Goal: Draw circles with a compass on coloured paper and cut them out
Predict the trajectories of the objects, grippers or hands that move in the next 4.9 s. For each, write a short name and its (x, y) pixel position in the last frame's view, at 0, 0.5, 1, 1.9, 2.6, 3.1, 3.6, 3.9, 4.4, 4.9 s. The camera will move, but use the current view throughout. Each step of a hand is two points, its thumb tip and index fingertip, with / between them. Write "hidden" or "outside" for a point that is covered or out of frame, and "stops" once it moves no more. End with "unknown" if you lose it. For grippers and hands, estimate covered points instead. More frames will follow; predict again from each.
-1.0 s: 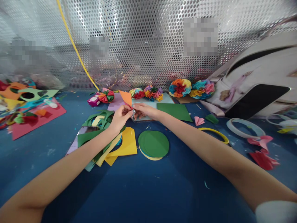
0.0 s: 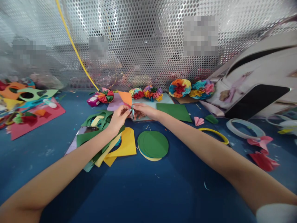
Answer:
red paper sheet: hidden hidden hidden hidden hidden (126, 110) (127, 107) (124, 98) (120, 88) (92, 52)
stack of coloured paper sheets: (134, 107) (134, 106) (134, 106) (135, 105) (134, 104) (135, 105) (130, 103) stops
left hand: (134, 109)/(130, 111) (134, 109)/(130, 111) (134, 109)/(130, 111) (133, 109)/(130, 111) (135, 110)/(131, 111) (129, 106)/(130, 107) (131, 107)/(130, 109) (128, 100)/(127, 101) (121, 90)/(119, 93) (78, 48)/(65, 67)
right hand: (129, 107)/(132, 111) (128, 107)/(132, 112) (129, 107)/(132, 112) (130, 108)/(132, 111) (129, 105)/(130, 110) (128, 107)/(129, 110) (129, 110)/(131, 111) (130, 109)/(133, 108) (130, 108)/(133, 109) (128, 114)/(130, 113)

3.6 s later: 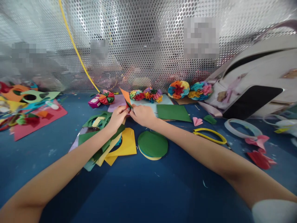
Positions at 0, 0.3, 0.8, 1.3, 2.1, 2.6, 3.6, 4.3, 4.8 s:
red paper sheet: (127, 108) (125, 99) (121, 90) (96, 57) (103, 54) (173, 151) (180, 134) (178, 154) (173, 157)
stack of coloured paper sheets: (131, 103) (131, 103) (130, 102) (129, 102) (127, 127) stops
left hand: (132, 108)/(131, 110) (128, 101)/(127, 102) (121, 91)/(120, 94) (85, 55)/(71, 71) unknown
right hand: (130, 111)/(132, 112) (130, 110)/(134, 109) (130, 109)/(133, 110) (128, 115)/(131, 114) (178, 88)/(169, 83) (216, 132)/(212, 123) (217, 149)/(212, 145) (220, 177)/(223, 180) (201, 157)/(175, 152)

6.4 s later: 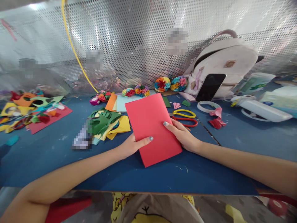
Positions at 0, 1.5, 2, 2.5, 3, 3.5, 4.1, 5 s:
left hand: (156, 137)/(155, 131) (143, 135)/(150, 134) (74, 140)/(74, 124) (79, 137)/(77, 124) (121, 136)/(123, 124) (151, 130)/(152, 127) (152, 127)/(150, 122) (149, 127)/(148, 121)

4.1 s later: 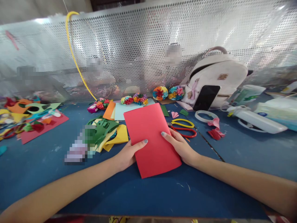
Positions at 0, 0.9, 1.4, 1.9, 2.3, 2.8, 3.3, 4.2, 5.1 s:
red paper sheet: (151, 140) (152, 140) (151, 140) (152, 140) (149, 137) (152, 142) (157, 148) (159, 151) (159, 151)
left hand: (151, 139)/(149, 133) (148, 139)/(147, 132) (149, 139)/(147, 132) (152, 140)/(150, 133) (145, 137)/(143, 129) (149, 140)/(147, 131) (153, 144)/(151, 135) (154, 148)/(154, 142) (156, 149)/(155, 145)
right hand: (160, 131)/(154, 128) (159, 131)/(154, 129) (159, 131)/(154, 128) (159, 132)/(154, 131) (162, 132)/(165, 137) (163, 127)/(165, 133) (166, 125)/(169, 132) (170, 121)/(170, 127) (177, 115)/(176, 119)

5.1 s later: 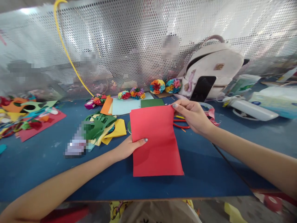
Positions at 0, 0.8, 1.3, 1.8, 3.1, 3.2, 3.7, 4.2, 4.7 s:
red paper sheet: (155, 141) (151, 131) (152, 133) (163, 147) (173, 178) (173, 178) (170, 177) (167, 174) (195, 166)
left hand: (152, 139)/(152, 136) (128, 118)/(127, 110) (128, 117)/(129, 117) (137, 125)/(137, 128) (147, 143)/(150, 147) (145, 141)/(147, 147) (148, 140)/(147, 129) (151, 136)/(139, 139) (142, 127)/(136, 132)
right hand: (171, 105)/(171, 110) (157, 125)/(155, 124) (158, 125)/(155, 125) (165, 115)/(160, 125) (152, 134)/(157, 137) (152, 134)/(158, 137) (153, 134)/(157, 137) (158, 125)/(160, 128) (174, 96)/(161, 106)

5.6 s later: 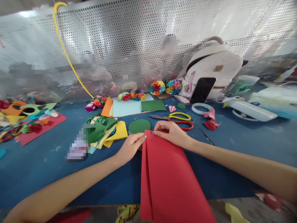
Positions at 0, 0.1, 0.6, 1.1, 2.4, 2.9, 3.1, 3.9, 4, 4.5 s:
red paper sheet: (172, 181) (171, 181) (169, 181) (159, 148) (157, 147) (157, 147) (157, 147) (157, 142) (157, 140) (154, 134)
left hand: (151, 136)/(154, 142) (152, 136)/(155, 142) (153, 137)/(154, 144) (135, 126)/(134, 135) (136, 125)/(132, 133) (135, 125)/(134, 132) (135, 125)/(132, 134) (140, 128)/(140, 136) (142, 129)/(142, 138) (140, 129)/(138, 137)
right hand: (152, 133)/(156, 134) (151, 133)/(156, 134) (152, 132)/(156, 134) (163, 120)/(157, 120) (156, 135)/(152, 134) (156, 136)/(152, 133) (155, 135)/(152, 134) (157, 131)/(155, 131) (157, 130)/(156, 130) (161, 121)/(165, 126)

